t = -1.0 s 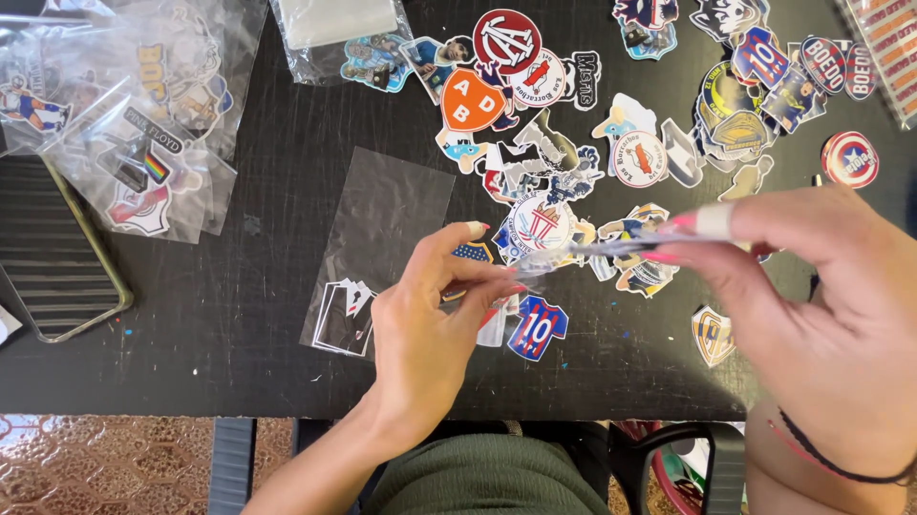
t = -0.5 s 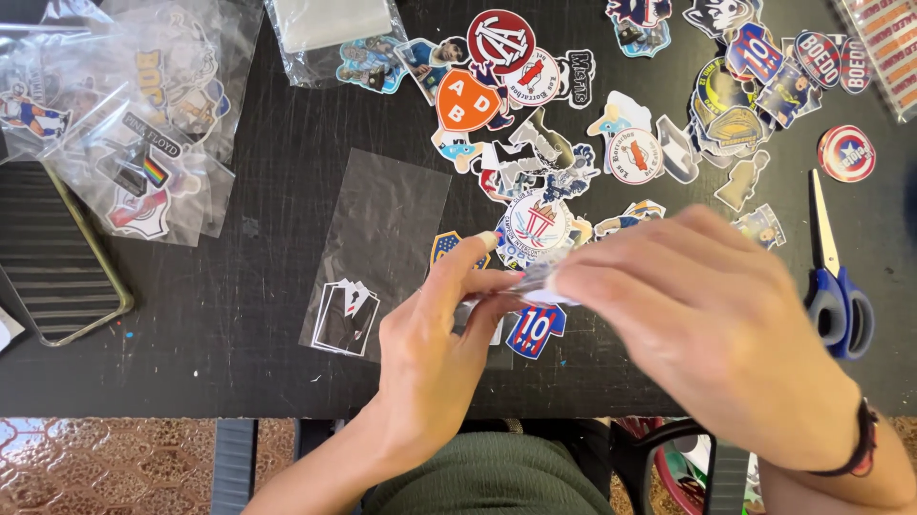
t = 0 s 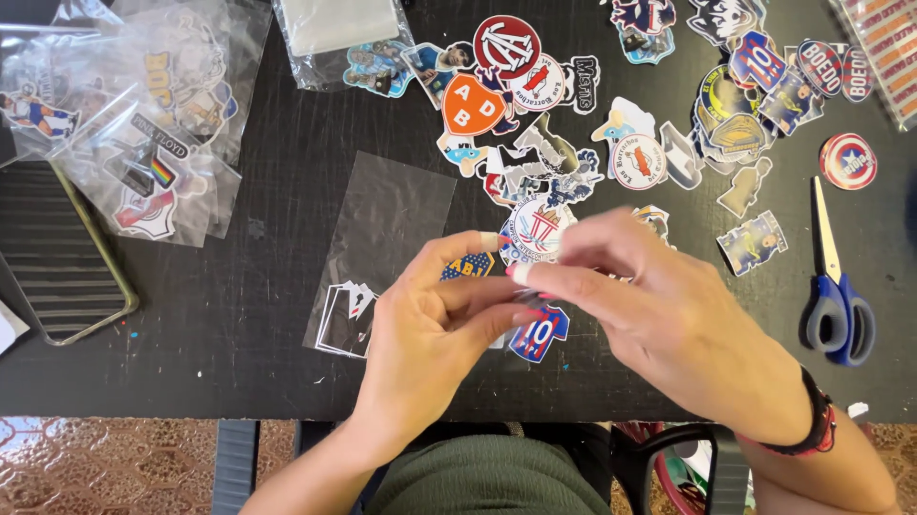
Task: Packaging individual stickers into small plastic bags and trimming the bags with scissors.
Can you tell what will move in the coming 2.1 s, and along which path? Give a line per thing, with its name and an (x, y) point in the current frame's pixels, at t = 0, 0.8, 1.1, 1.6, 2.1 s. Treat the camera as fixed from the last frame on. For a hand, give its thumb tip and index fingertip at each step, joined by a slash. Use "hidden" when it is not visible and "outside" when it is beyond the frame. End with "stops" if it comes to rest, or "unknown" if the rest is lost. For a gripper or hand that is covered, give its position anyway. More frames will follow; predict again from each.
small clear plastic bag: (521, 303) (526, 330) (521, 333) (504, 368) (542, 310)
small bunch of white, black and red stickers: (533, 296) (535, 318) (532, 306) (498, 359) (533, 305)
left hand: (527, 309)/(501, 250) (513, 303)/(496, 256) (486, 285)/(480, 249) (495, 300)/(483, 260) (493, 338)/(481, 281)
right hand: (598, 280)/(529, 267) (546, 301)/(557, 266) (547, 302)/(559, 266) (519, 365)/(507, 309) (585, 256)/(640, 145)

